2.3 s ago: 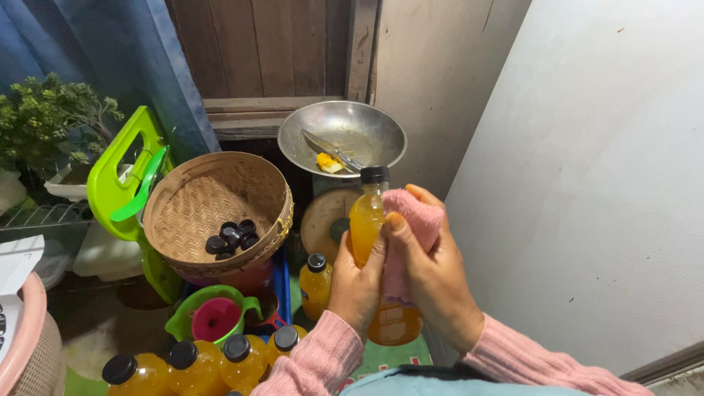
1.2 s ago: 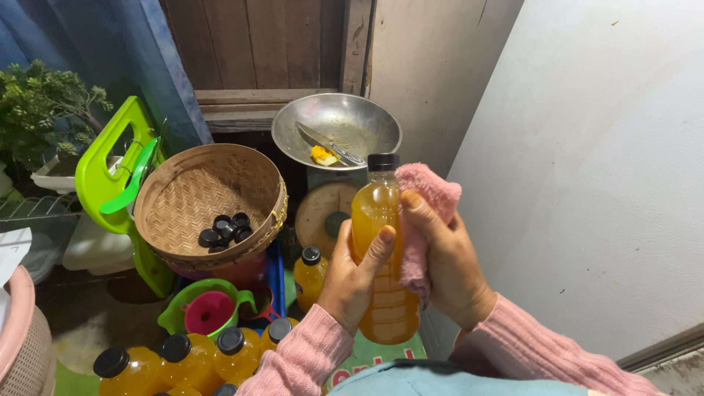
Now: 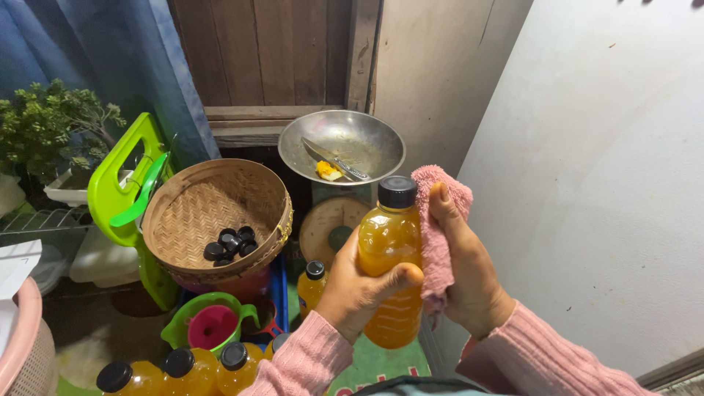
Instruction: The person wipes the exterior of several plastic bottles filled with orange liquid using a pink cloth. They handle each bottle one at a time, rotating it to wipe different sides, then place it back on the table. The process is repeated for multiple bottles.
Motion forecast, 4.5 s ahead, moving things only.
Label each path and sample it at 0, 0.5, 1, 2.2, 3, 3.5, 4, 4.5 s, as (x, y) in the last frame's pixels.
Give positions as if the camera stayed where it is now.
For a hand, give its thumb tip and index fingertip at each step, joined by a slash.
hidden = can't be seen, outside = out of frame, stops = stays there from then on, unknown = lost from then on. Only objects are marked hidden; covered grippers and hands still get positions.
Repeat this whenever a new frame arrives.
pink cloth: (438, 231) (418, 281) (422, 316) (366, 300) (355, 338) (349, 265) (279, 201) (258, 191)
bottle of orange liquid: (392, 262) (377, 242) (386, 252) (353, 348) (342, 376) (345, 359) stops
left hand: (409, 272)/(397, 217) (405, 237)/(385, 202) (427, 267)/(391, 227) (372, 351)/(363, 297) (349, 333)/(352, 306) (352, 261)/(348, 243) (260, 186)/(250, 179) (245, 179)/(230, 176)
right hand: (445, 189)/(397, 197) (412, 230)/(377, 226) (399, 265)/(384, 269) (349, 320)/(355, 286) (340, 362)/(336, 319) (332, 289)/(332, 225) (336, 170)/(337, 164) (325, 172)/(335, 167)

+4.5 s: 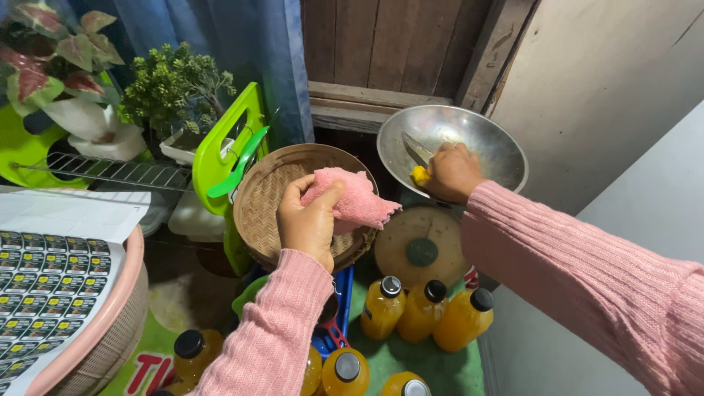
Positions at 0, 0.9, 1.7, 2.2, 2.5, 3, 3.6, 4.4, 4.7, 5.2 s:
pink cloth: (350, 199) (331, 213) (335, 216) (376, 220) (458, 250) (525, 305) (532, 315) (581, 335) (547, 340) outside
labelled bottle of orange liquid: (383, 308) (383, 308) (383, 308) (383, 308) (383, 308) (390, 321) (391, 317) (484, 339) (526, 366) (541, 362)
small yellow and white scrap: (420, 176) (384, 270) (452, 187) (430, 182) stops
left hand: (340, 184)/(324, 175) (316, 201)/(297, 192) (323, 205)/(304, 193) (375, 216)/(361, 190) (413, 237)/(407, 227) (396, 302)/(397, 273) (400, 289)/(399, 273) (505, 260)/(489, 227) (546, 285)/(530, 253) (591, 304)/(543, 220)
right hand: (420, 181)/(433, 175) (395, 282)/(397, 269) (462, 189)/(458, 194) (419, 233)/(409, 191) (473, 249)/(461, 221) (558, 296)/(543, 260) (570, 312)/(546, 276) (625, 348)/(579, 263) (604, 325)/(529, 270) (572, 336)/(486, 315)

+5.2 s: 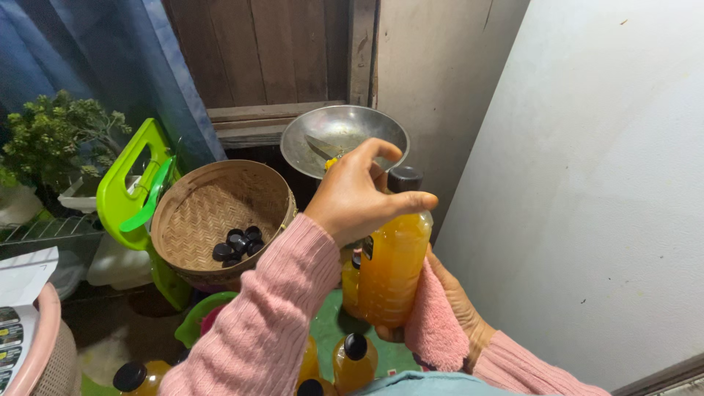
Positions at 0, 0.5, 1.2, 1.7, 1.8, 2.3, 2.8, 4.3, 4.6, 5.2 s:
pink cloth: (435, 319) (429, 283) (403, 211) (430, 252) (400, 240) (446, 258) (410, 291) (419, 230) (439, 239) (436, 239)
labelled bottle of orange liquid: (394, 253) (375, 262) (382, 265) (373, 252) (366, 238) (385, 263) (362, 222) (369, 233) (374, 240) (381, 250)
left hand: (423, 207)/(389, 163) (412, 264)/(377, 216) (429, 284)/(386, 224) (409, 236)/(374, 205) (402, 227)/(375, 201) (419, 242)/(384, 213) (401, 203)/(354, 179) (413, 213)/(379, 184) (410, 224)/(385, 186) (417, 239)/(395, 203)
right hand: (427, 238)/(375, 248) (428, 220)/(396, 228) (392, 178)/(379, 172) (440, 179)/(394, 192) (432, 188)/(389, 190) (399, 204)/(385, 181) (407, 222)/(380, 210) (452, 136)/(394, 150) (429, 152)/(381, 165) (443, 140)/(398, 150)

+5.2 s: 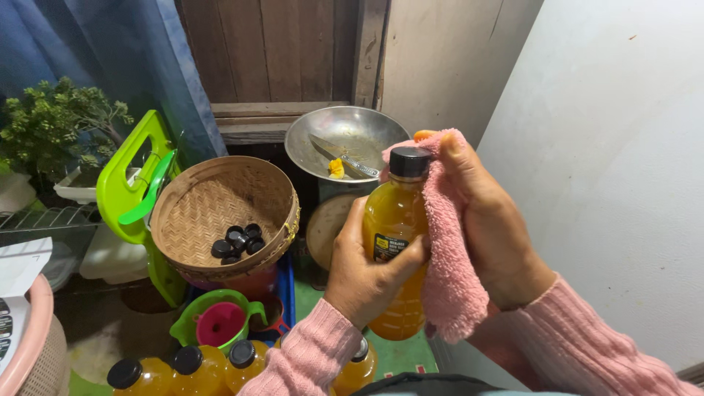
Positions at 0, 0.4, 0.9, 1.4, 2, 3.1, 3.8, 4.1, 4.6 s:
pink cloth: (449, 240) (460, 296) (444, 314) (431, 303) (424, 247) (430, 225) (370, 251) (382, 240) (389, 251)
labelled bottle of orange liquid: (397, 246) (404, 235) (398, 223) (373, 213) (379, 247) (364, 252) (337, 237) (354, 251) (357, 254)
left hand: (430, 238)/(407, 203) (443, 237)/(412, 191) (429, 225)/(393, 170) (422, 216)/(346, 176) (408, 238)/(383, 203) (379, 234)/(377, 201) (324, 214)/(337, 201) (369, 229)/(344, 213) (373, 215)/(355, 208)
right hand: (461, 142)/(416, 151) (418, 224)/(396, 214) (406, 235)/(373, 230) (416, 224)/(376, 223) (440, 153)/(391, 167) (450, 214)/(439, 208) (378, 219)/(366, 187) (380, 191)/(358, 196) (396, 203)/(374, 210)

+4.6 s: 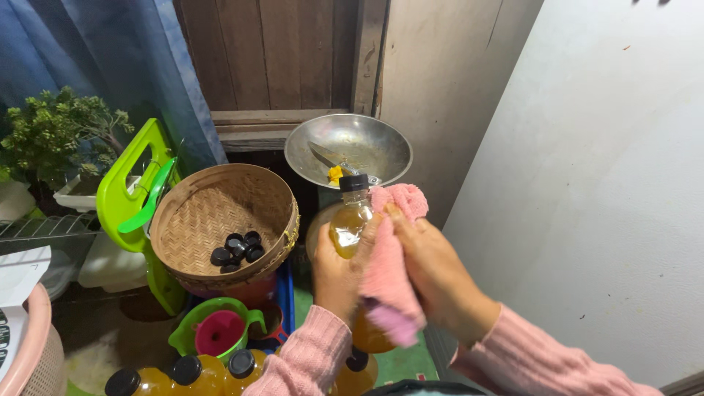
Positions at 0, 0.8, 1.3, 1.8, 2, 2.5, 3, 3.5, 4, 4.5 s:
pink cloth: (393, 259) (417, 253) (453, 233) (373, 194) (377, 191) (371, 191) (374, 194) (381, 192) (424, 221) (431, 279)
labelled bottle of orange liquid: (361, 262) (374, 264) (395, 283) (390, 275) (392, 275) (390, 270) (389, 276) (392, 276) (368, 253) (388, 260)
left hand: (377, 222)/(358, 216) (391, 229)/(378, 211) (400, 241)/(411, 221) (414, 246)/(400, 222) (423, 251)/(399, 220) (427, 259)/(388, 219) (424, 255)/(388, 221) (412, 241)/(409, 226) (373, 205)/(363, 206) (399, 218)/(392, 200)
right hand: (399, 211)/(377, 217) (400, 194)/(380, 186) (442, 154)/(395, 179) (437, 150)/(407, 178) (416, 191)/(407, 196) (404, 192)/(417, 200) (420, 201)/(396, 186) (424, 168)/(395, 162) (443, 166)/(431, 139) (407, 187)/(376, 191)

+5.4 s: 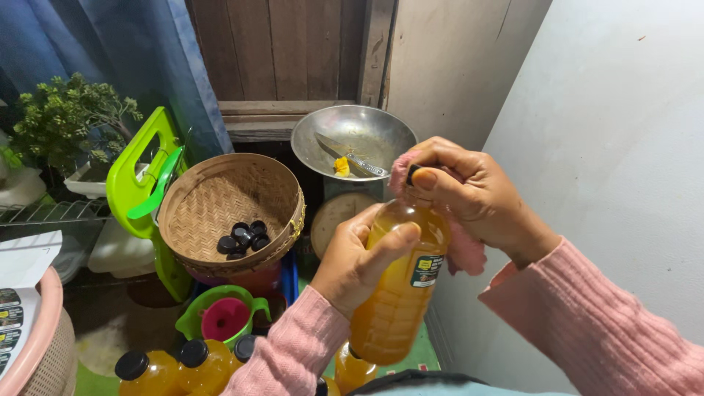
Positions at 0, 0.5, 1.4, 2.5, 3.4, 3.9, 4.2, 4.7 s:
pink cloth: (456, 231) (474, 233) (396, 226) (421, 310) (424, 257) (442, 327) (441, 357) (440, 352)
labelled bottle of orange liquid: (400, 270) (390, 259) (368, 243) (375, 261) (385, 262) (402, 288) (420, 278) (421, 256)
left hand: (413, 229)/(422, 210) (414, 222)/(405, 204) (375, 193)/(369, 194) (384, 221)/(382, 212) (421, 235)/(381, 206) (436, 256)/(391, 223) (464, 255)/(410, 215) (462, 263)/(399, 194)
right hand: (414, 173)/(401, 177) (410, 171)/(400, 165) (412, 203)/(406, 165) (387, 253)/(364, 264) (445, 186)/(393, 183) (450, 245)/(415, 242) (448, 277)/(415, 271) (426, 286)/(391, 277)

